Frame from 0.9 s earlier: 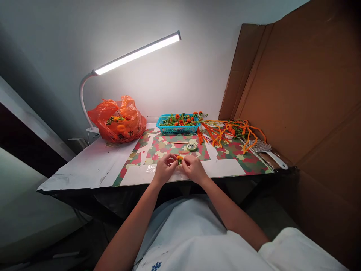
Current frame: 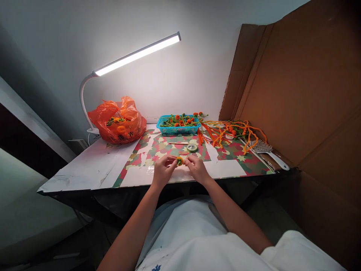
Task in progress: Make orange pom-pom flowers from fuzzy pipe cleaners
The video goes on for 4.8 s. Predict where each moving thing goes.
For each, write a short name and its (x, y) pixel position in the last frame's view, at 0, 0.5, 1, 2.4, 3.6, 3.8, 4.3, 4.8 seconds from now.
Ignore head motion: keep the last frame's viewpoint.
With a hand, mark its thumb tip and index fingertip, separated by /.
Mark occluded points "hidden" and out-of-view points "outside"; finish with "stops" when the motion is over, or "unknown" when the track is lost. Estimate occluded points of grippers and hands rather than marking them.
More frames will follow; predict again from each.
orange pom-pom flower with green stem: (180, 160) (181, 161) (181, 166) (181, 146) stops
left hand: (179, 160)/(178, 162) (181, 164)/(181, 160) (182, 165)/(183, 166) (181, 148)/(180, 149) (181, 145)/(178, 147) (182, 145)/(180, 145) (179, 144)/(177, 143) (178, 144)/(176, 143)
right hand: (186, 160)/(185, 166) (184, 164)/(186, 168) (183, 166)/(183, 172) (182, 147)/(181, 151) stops

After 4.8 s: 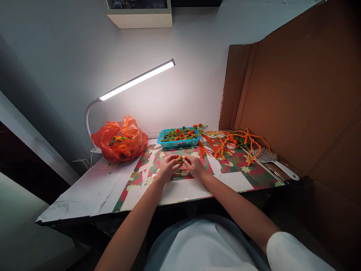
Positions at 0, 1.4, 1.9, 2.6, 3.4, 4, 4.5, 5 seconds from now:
left hand: (180, 159)/(177, 157) (184, 161)/(181, 158) (185, 162)/(184, 159) (181, 159)/(179, 154) (181, 160)/(176, 155) (179, 161)/(182, 158) (176, 158)/(179, 159) (164, 154)/(180, 157)
right hand: (184, 160)/(184, 164) (187, 155)/(183, 157) (185, 154)/(184, 157) (185, 157)/(185, 159) (181, 161)/(182, 157) (180, 163)/(181, 154) (179, 166)/(180, 151) (177, 169)/(179, 153)

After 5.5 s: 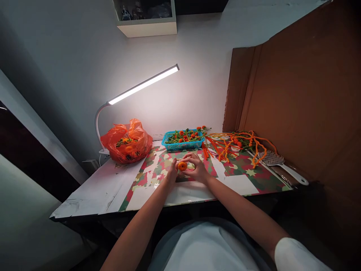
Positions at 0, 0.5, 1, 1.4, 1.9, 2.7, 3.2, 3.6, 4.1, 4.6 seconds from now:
orange pom-pom flower with green stem: (182, 166) (185, 162) stops
left hand: (177, 158)/(189, 162) (182, 160)/(181, 162) (184, 161)/(183, 160) (183, 161)/(180, 157) (186, 163)/(183, 159) (184, 160)/(183, 157) (185, 161)/(184, 158) (183, 161)/(182, 158) (184, 160)/(185, 161) (186, 163)/(186, 159)
right hand: (180, 172)/(180, 163) (182, 166)/(184, 159) (185, 161)/(187, 154) (186, 161)/(187, 157) (186, 161)/(189, 156) (184, 164)/(187, 157) (185, 163)/(187, 157) (185, 162)/(186, 160) (187, 162)/(186, 163) (190, 158)/(189, 160)

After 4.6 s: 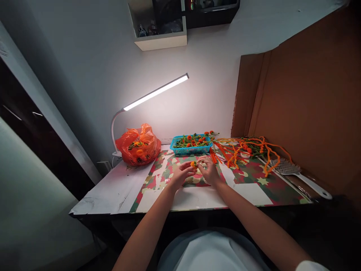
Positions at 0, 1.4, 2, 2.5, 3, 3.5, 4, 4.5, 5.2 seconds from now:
orange fuzzy pipe cleaner: hidden hidden hidden hidden hidden (262, 133) (268, 122) (265, 98) (191, 171)
green fuzzy pipe cleaner: hidden hidden hidden hidden hidden (252, 117) (276, 92) (293, 54) (198, 129)
right hand: (198, 163)/(197, 165) (196, 171)/(192, 175) (218, 159)/(214, 159) (260, 149)/(254, 148) (259, 147)/(255, 148) (262, 124)/(260, 126) (280, 104)/(278, 105) (285, 79)/(284, 81) (208, 145)/(209, 145)

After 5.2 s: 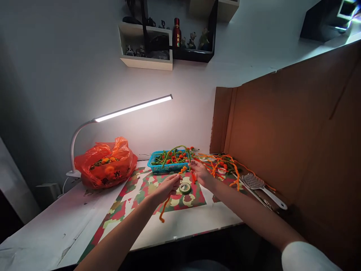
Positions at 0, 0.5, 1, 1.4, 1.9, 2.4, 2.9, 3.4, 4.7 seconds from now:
orange fuzzy pipe cleaner: (170, 193) (167, 189) (161, 185) (159, 186) (154, 180) (161, 187) (159, 190) (152, 183) (154, 186)
green fuzzy pipe cleaner: (180, 147) (206, 156) hidden hidden hidden hidden hidden hidden hidden
left hand: (182, 175)/(180, 181) (180, 180)/(179, 187) (174, 177)/(168, 186) (175, 183)/(169, 189) (172, 180)/(172, 181) (172, 184)/(174, 185) (174, 188)/(176, 189) (169, 181)/(171, 181) (172, 185)/(173, 187)
right hand: (189, 163)/(190, 163) (207, 166)/(209, 165) (176, 180)/(176, 183) (172, 185)/(175, 192) (181, 177)/(184, 183) (179, 182)/(178, 178) (180, 183)/(179, 185) (178, 182)/(181, 186) (177, 188)/(181, 190)

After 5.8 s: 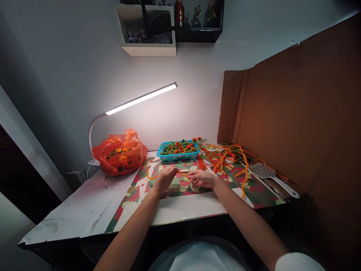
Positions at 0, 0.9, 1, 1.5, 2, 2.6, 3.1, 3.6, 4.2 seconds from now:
orange fuzzy pipe cleaner: (165, 175) (170, 173) (172, 174) (170, 176) (163, 166) (171, 166) (171, 169) (169, 173) (167, 177)
left hand: (176, 171)/(178, 174) (179, 172)/(178, 178) (180, 173)/(178, 179) (183, 178)/(179, 183) (177, 171)/(177, 175) (180, 165)/(180, 169) (179, 166)/(179, 173) (181, 171)/(179, 176) (183, 174)/(180, 178)
right hand: (188, 177)/(189, 177) (187, 172)/(184, 168) (185, 172)/(182, 171) (185, 177)/(184, 181) (184, 175)/(184, 178) (186, 171)/(185, 175) (184, 173)/(183, 177) (182, 174)/(183, 179) (186, 172)/(186, 177)

